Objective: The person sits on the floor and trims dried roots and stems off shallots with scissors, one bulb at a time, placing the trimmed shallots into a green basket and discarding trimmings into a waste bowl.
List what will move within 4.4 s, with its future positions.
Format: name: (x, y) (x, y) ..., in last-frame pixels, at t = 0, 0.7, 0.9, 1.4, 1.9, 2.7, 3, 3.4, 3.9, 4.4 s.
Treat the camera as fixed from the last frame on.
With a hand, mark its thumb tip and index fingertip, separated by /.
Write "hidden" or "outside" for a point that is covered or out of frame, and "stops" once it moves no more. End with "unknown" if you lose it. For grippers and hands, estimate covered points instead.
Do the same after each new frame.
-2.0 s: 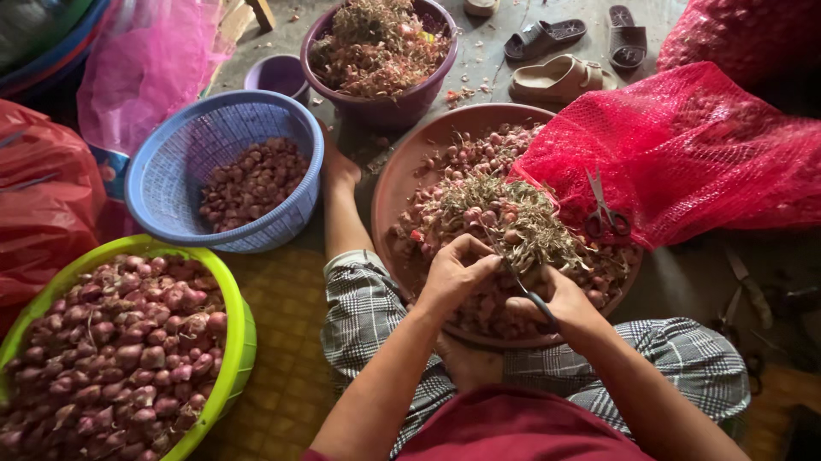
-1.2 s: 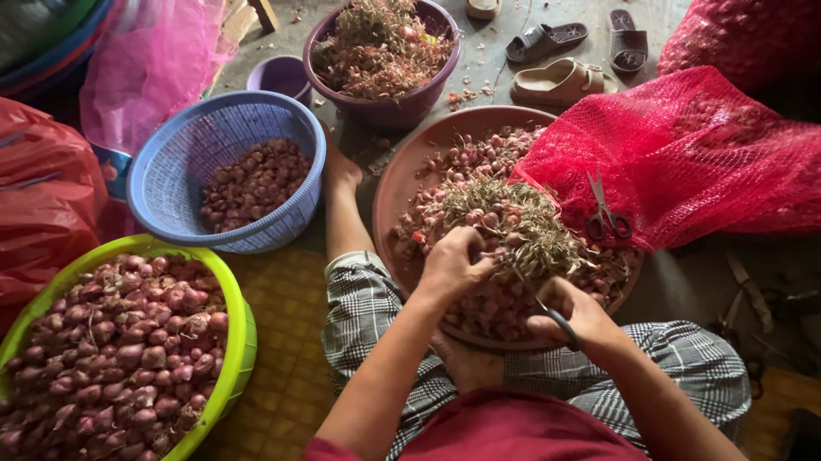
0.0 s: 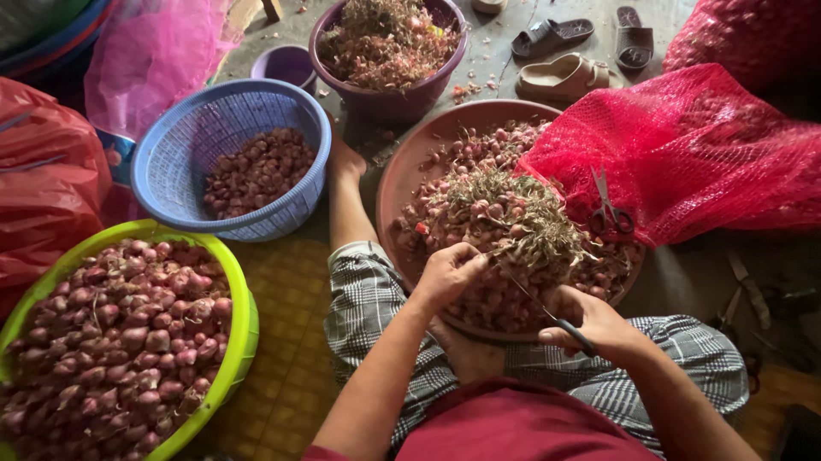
dark-handled scissors: (554, 319) (558, 321) (568, 329) (533, 305) (577, 323) (541, 311) (534, 301) (537, 309) (563, 297) (517, 291)
left hand: (484, 260)/(483, 262) (496, 279)/(480, 263) (497, 284)/(486, 275) (492, 286)/(491, 280) (509, 274)/(503, 269) (493, 276)/(493, 280) (489, 284)/(488, 281) (375, 198)/(372, 200) (482, 223)/(492, 201) (490, 266)/(481, 261)
right hand: (540, 331)/(547, 313) (541, 335)/(546, 311) (550, 340)/(551, 300) (524, 321)/(530, 293) (567, 339)/(562, 305) (521, 322)/(529, 294) (516, 313)/(518, 276) (518, 322)/(527, 290) (545, 307)/(553, 288) (501, 301)/(507, 268)

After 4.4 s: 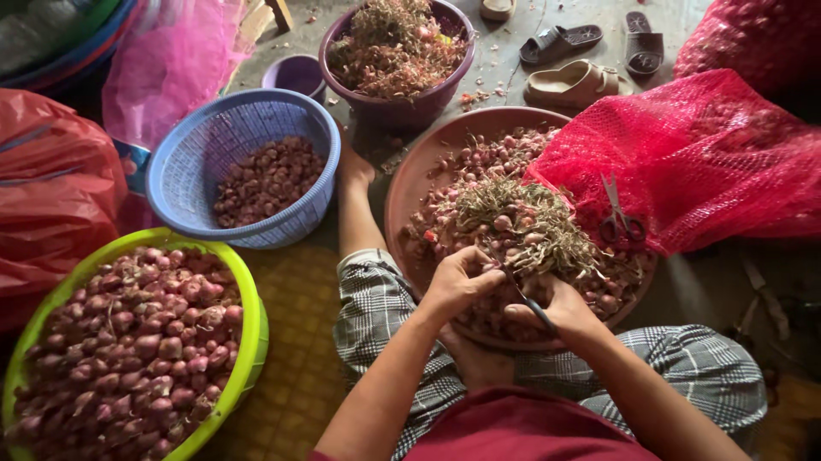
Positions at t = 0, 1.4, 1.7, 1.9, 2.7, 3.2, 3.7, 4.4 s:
dark-handled scissors: (527, 301) (580, 291) (595, 311) (585, 308) (574, 302) (574, 303) (572, 304) (590, 313)
left hand: (499, 276)/(491, 271) (531, 249)/(520, 241) (538, 249)/(530, 236) (532, 249)/(523, 247) (535, 269)/(533, 265) (535, 274)/(535, 265) (517, 267)/(524, 263) (529, 244)/(521, 235)
right hand: (511, 311)/(516, 278) (558, 295)/(570, 283) (570, 308)/(574, 295) (570, 316)/(581, 308) (558, 311)/(554, 280) (559, 310)/(556, 280) (558, 313)/(567, 298) (571, 315)/(579, 309)

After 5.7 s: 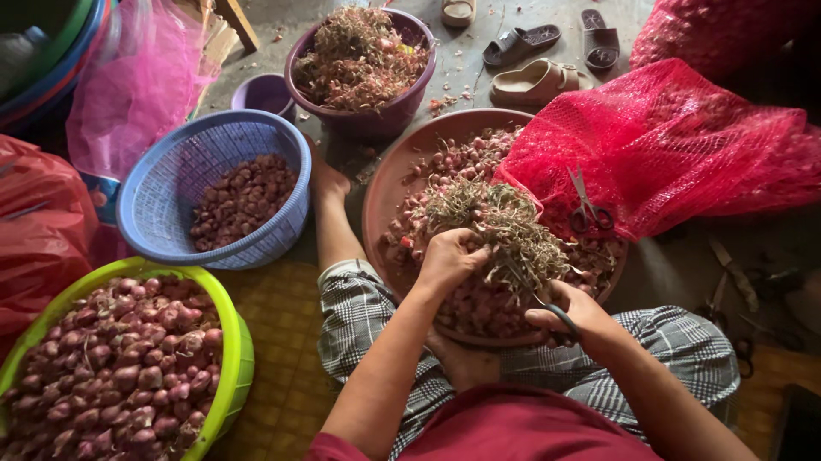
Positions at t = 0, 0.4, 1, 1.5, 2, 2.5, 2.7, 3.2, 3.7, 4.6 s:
dark-handled scissors: (549, 309) (534, 286) (512, 299) (532, 285) (534, 315) (512, 298) (531, 290) (521, 307) (532, 301) (530, 311)
handful of small trimmed shallots: hidden hidden (456, 270) (202, 181) hidden hidden hidden hidden hidden hidden
left hand: (488, 249)/(482, 245) (492, 253)/(488, 251) (450, 255)/(456, 252) (314, 174)/(286, 158) (470, 259)/(462, 252) (465, 265)/(459, 260) (466, 247)/(468, 239) (472, 254)/(461, 252) (459, 265)/(459, 260) (488, 296)/(484, 283)
right hand: (529, 315)/(534, 306) (512, 289)/(510, 285) (501, 315)/(510, 304) (515, 293)/(527, 285) (517, 325)/(524, 317) (499, 308)/(499, 282) (515, 292)/(516, 288) (516, 322)/(512, 306) (513, 307)/(527, 297) (516, 324)/(522, 306)

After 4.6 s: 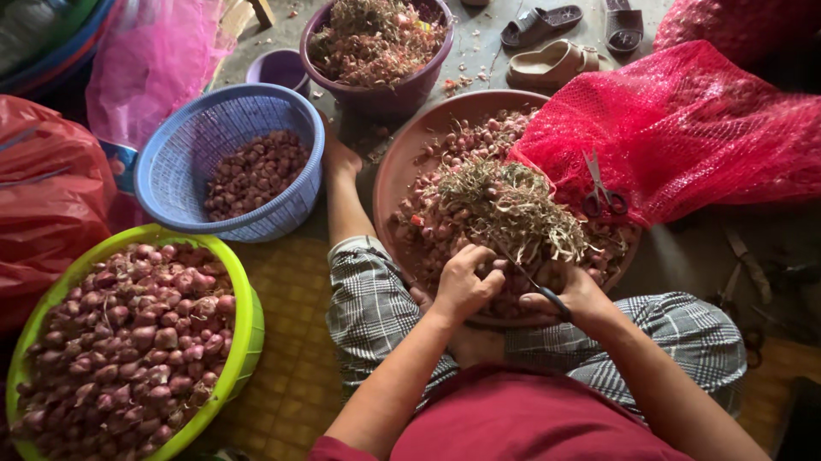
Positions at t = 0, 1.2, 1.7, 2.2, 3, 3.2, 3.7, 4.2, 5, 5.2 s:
dark-handled scissors: (539, 288) (562, 290) (593, 227) (541, 220) (644, 256) (607, 271) (526, 255) (520, 244) (520, 237) (544, 237)
bunch of shallots with tangled dried stems: (511, 209) (511, 209) (512, 209) (495, 205) (516, 231) (513, 228) (507, 217) (503, 211) stops
left hand: (498, 271)/(494, 259) (506, 256)/(506, 256) (501, 247)/(498, 243) (493, 236)/(493, 223) (482, 217)/(477, 213) (487, 222)/(472, 215) (487, 221)/(471, 212) (487, 221)/(478, 213) (488, 220)/(491, 213) (467, 201)/(469, 208)
right hand: (524, 300)/(530, 284) (543, 298)/(545, 267) (571, 234)/(593, 201) (528, 219)/(537, 178) (656, 298)/(671, 240) (578, 282)/(588, 258) (515, 264)/(527, 264) (509, 250)/(524, 254) (507, 245)/(526, 239) (533, 243)/(540, 243)

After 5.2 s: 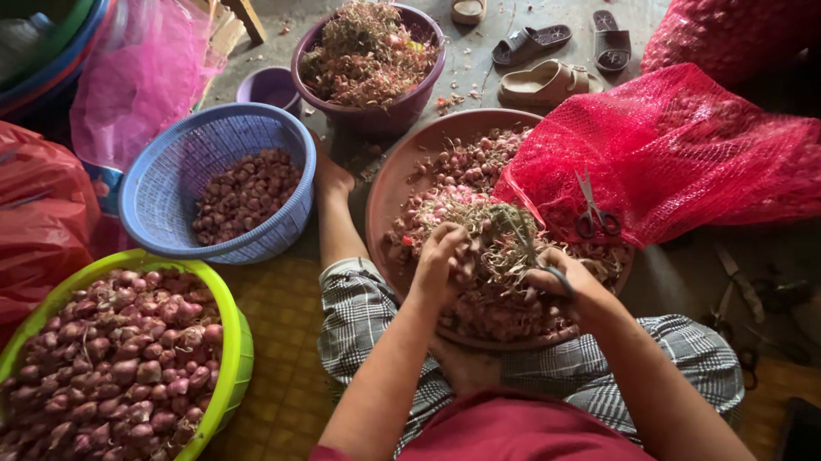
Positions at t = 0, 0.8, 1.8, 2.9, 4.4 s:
dark-handled scissors: (540, 265) (513, 266) (512, 284) (547, 250) (541, 307)
bunch of shallots with tangled dried stems: (495, 241) (498, 237) (479, 241) (499, 241) (507, 253)
left hand: (461, 230)/(463, 237) (478, 240)/(470, 233) (351, 194)/(313, 174) (506, 267)/(510, 246) (465, 259)/(464, 247)
right hand: (529, 271)/(536, 271) (500, 273)/(516, 274) (495, 291)/(506, 277) (522, 262)/(547, 225) (521, 320)/(531, 298)

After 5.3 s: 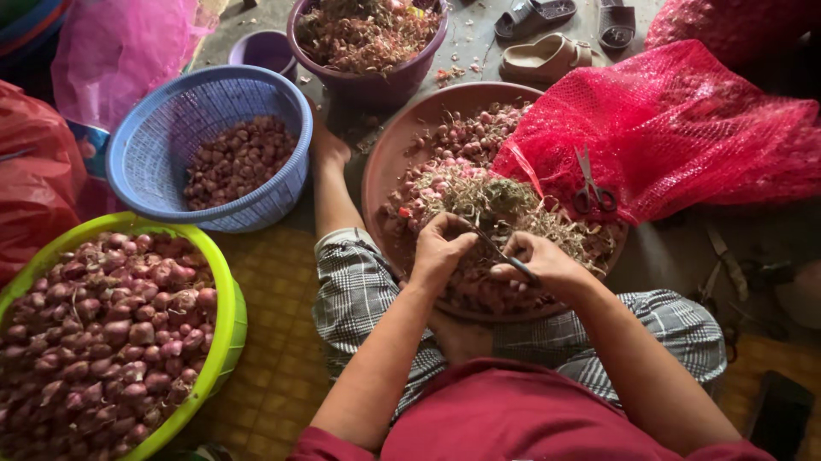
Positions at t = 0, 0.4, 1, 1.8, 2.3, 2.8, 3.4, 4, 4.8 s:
dark-handled scissors: (507, 259) (555, 265) (573, 305) (539, 305) (570, 302) (568, 314) (574, 308) (575, 315) (541, 313)
bunch of shallots with tangled dried stems: (494, 214) (497, 220) (513, 223) stops
left hand: (474, 237)/(470, 228) (482, 251)/(479, 243) (491, 278)/(488, 256) (497, 281)/(491, 279) (516, 282)/(506, 274) (511, 277)/(502, 274) (498, 279)/(497, 277) (504, 283)/(499, 291) (497, 299)/(502, 308)
right hand: (496, 271)/(507, 261) (539, 275)/(543, 262) (562, 318)/(566, 304) (533, 322)/(532, 307) (553, 315)/(553, 293) (560, 332)/(558, 316) (562, 325)/(559, 298) (583, 338)/(577, 326) (537, 331)/(537, 315)

